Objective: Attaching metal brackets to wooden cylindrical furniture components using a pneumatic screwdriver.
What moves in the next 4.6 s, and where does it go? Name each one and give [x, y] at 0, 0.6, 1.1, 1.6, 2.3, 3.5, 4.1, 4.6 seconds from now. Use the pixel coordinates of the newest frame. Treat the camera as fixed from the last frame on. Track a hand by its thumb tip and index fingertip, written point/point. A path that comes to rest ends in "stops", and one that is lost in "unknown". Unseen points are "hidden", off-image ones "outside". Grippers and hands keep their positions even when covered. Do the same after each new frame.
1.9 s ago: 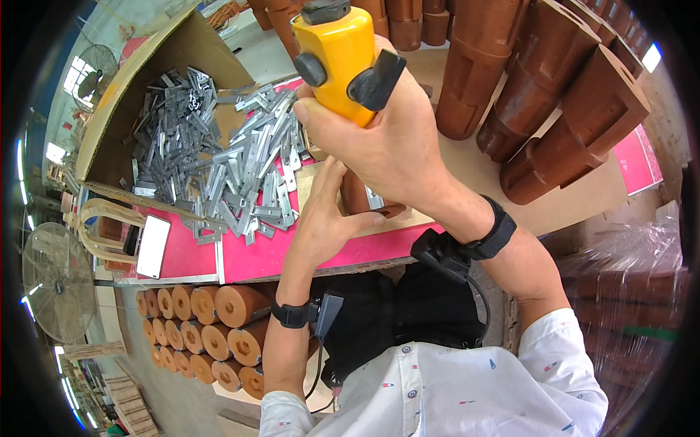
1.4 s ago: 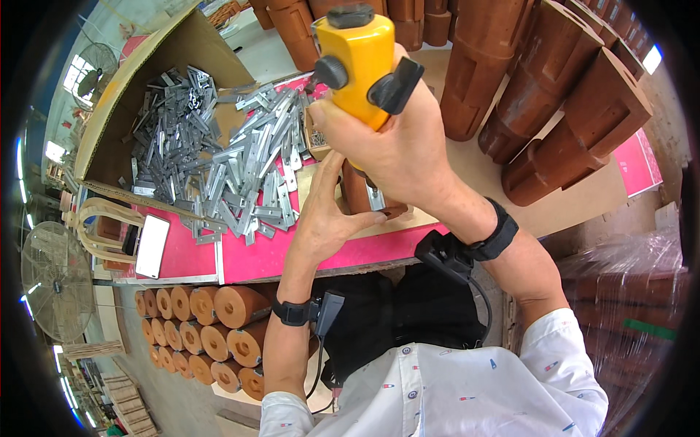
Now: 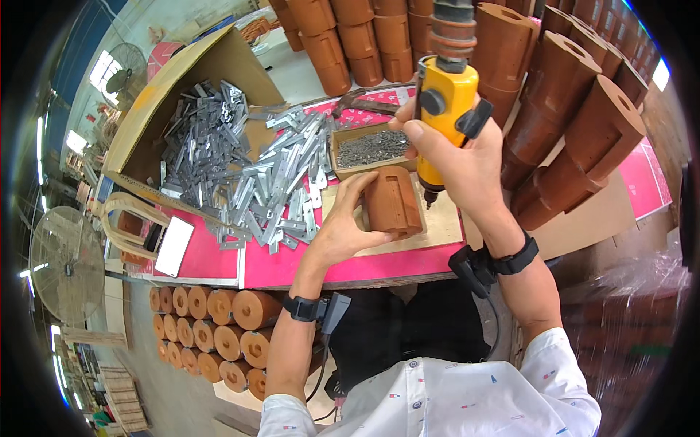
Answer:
yellow pneumatic screwdriver: [444, 109] [455, 111] [454, 113] [456, 112] [450, 106] [447, 97] [437, 79] [428, 63]
left hand: [391, 237]/[374, 173] [329, 199]/[316, 180] [298, 197]/[294, 190] [389, 223]/[394, 214] [404, 237]/[385, 172] [370, 144]/[366, 141] [349, 143]/[346, 138] [381, 193]/[380, 174]

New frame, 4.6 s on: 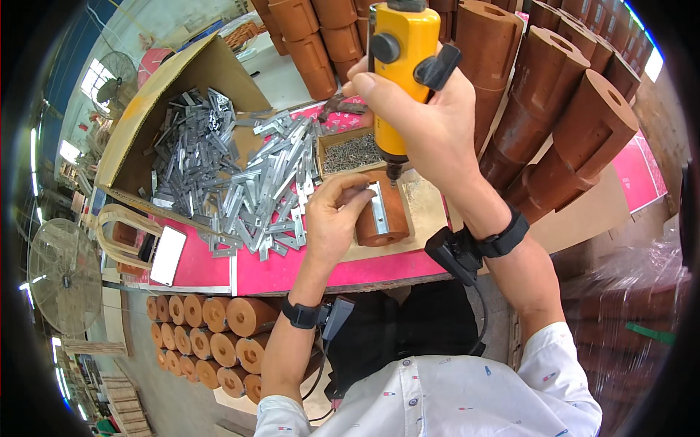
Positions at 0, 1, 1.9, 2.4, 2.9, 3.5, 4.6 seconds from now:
yellow pneumatic screwdriver: [402, 66] [375, 77] [365, 84] [365, 87] [366, 92] [366, 107] [362, 99]
left hand: [366, 197]/[364, 178] [374, 200]/[371, 180] [372, 195]/[369, 181] [380, 211]/[365, 178] [393, 240]/[363, 169] [390, 234]/[365, 169] [331, 147]/[331, 143]
right hand: [356, 85]/[370, 63] [331, 99]/[347, 76] [325, 111]/[344, 72] [327, 118]/[347, 68] [325, 126]/[344, 74] [327, 137]/[343, 86] [328, 130]/[347, 80]

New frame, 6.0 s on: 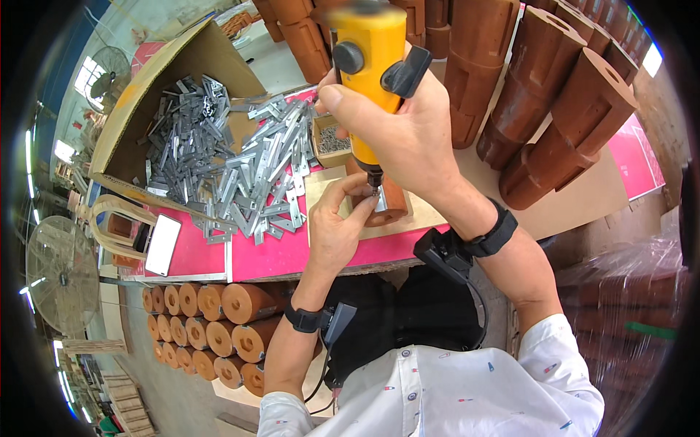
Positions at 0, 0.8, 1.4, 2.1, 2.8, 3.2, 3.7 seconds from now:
yellow pneumatic screwdriver: [370, 66] [365, 76] [354, 82] [361, 85] [366, 95] [397, 68] [469, 128]
flat metal bracket: [380, 196] [380, 196] [380, 196] [380, 196] [380, 196] [375, 184] [384, 180]
left hand: [372, 201]/[366, 180] [371, 201]/[367, 185] [369, 202]/[366, 189] [392, 220]/[362, 156] [394, 220]/[362, 152] [388, 219]/[362, 153] [398, 221]/[376, 156]
right hand: [324, 104]/[339, 65] [321, 110]/[342, 60] [318, 118]/[335, 73] [326, 123]/[336, 87] [324, 134]/[344, 76] [355, 101]/[367, 56] [437, 140]/[436, 119]

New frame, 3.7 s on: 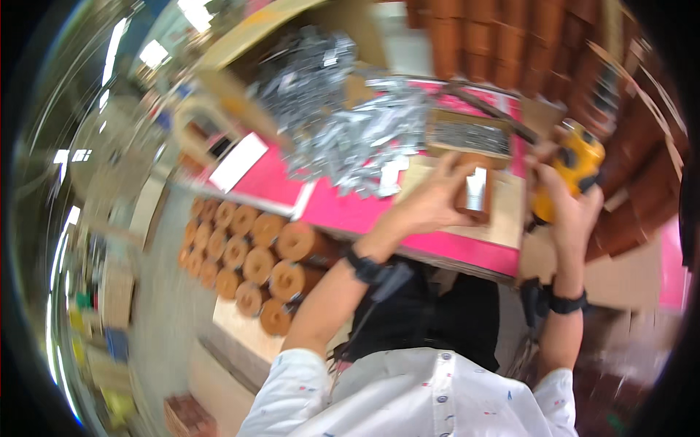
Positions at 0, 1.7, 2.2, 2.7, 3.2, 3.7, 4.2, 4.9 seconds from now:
yellow pneumatic screwdriver: [569, 169] [572, 167] [569, 177] [544, 177] [598, 201] [576, 166] [543, 138] [552, 146]
brown grooved wooden cylinder: [474, 190] [209, 289] [198, 291] stops
brown grooved wooden cylinder: [600, 94] [600, 94] [600, 94] [600, 94] [598, 77] [497, 119] [468, 185] [474, 194]
flat metal bracket: [476, 188] [221, 294] hidden hidden hidden hidden hidden hidden
left hand: [476, 228]/[479, 163] [204, 287]/[218, 286] [195, 296]/[197, 296] [469, 215]/[469, 174] [601, 110]/[571, 48] [497, 118]/[480, 105] [469, 178]/[445, 155] [407, 139]/[400, 131]
right hand: [542, 168]/[545, 150] [563, 156]/[569, 128] [554, 169]/[559, 153] [519, 187]/[534, 150] [570, 208]/[589, 174] [546, 170]/[557, 138] [510, 145]/[522, 115] [521, 150]/[533, 123]

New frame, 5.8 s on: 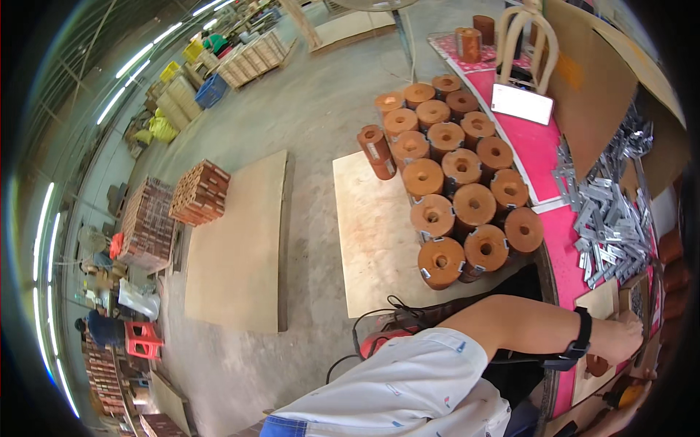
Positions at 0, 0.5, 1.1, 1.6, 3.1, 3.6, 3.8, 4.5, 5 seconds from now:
flat metal bracket: hidden hidden [635, 320] [640, 325] [624, 340] stops
small screw: hidden hidden hidden hidden hidden [631, 298] [622, 327] [620, 332] [623, 326]
left hand: [612, 352]/[617, 339] [619, 354]/[622, 346] [632, 322]/[646, 308] [631, 322]/[642, 309] [624, 307]/[624, 306] [629, 304]/[631, 297] [617, 322]/[624, 321] [616, 333]/[629, 320] [620, 324]/[630, 313]

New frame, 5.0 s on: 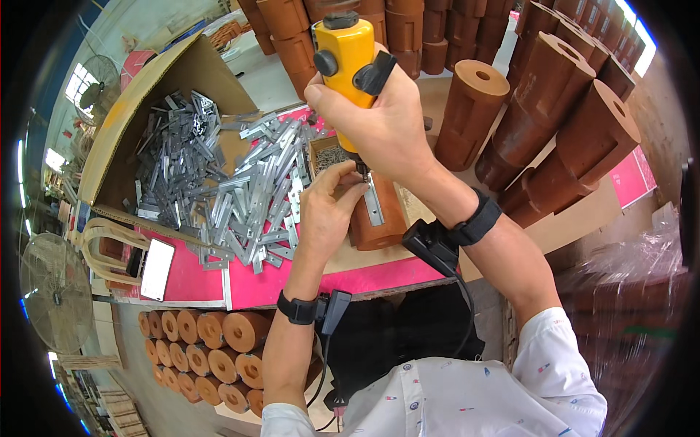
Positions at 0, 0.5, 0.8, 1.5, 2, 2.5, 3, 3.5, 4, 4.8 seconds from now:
yellow pneumatic screwdriver: [348, 71] [342, 77] [337, 82] [344, 85] [348, 90] [345, 92] [351, 92] [368, 81] [440, 131] hidden
left hand: [362, 189]/[354, 168] [361, 189]/[354, 173] [364, 194]/[353, 175] [392, 239]/[345, 167] [391, 239]/[345, 166] [343, 163]/[343, 153] [347, 146]/[350, 139] [346, 193]/[344, 187] [367, 227]/[369, 223] [424, 181]/[416, 184]
right hand: [309, 98]/[327, 58] [308, 107]/[329, 60] [306, 112]/[327, 61] [307, 123]/[324, 68] [315, 126]/[330, 74] [313, 124]/[327, 76] [317, 121]/[335, 71] [330, 108]/[345, 74] [303, 120]/[280, 114] [217, 190]/[198, 183]

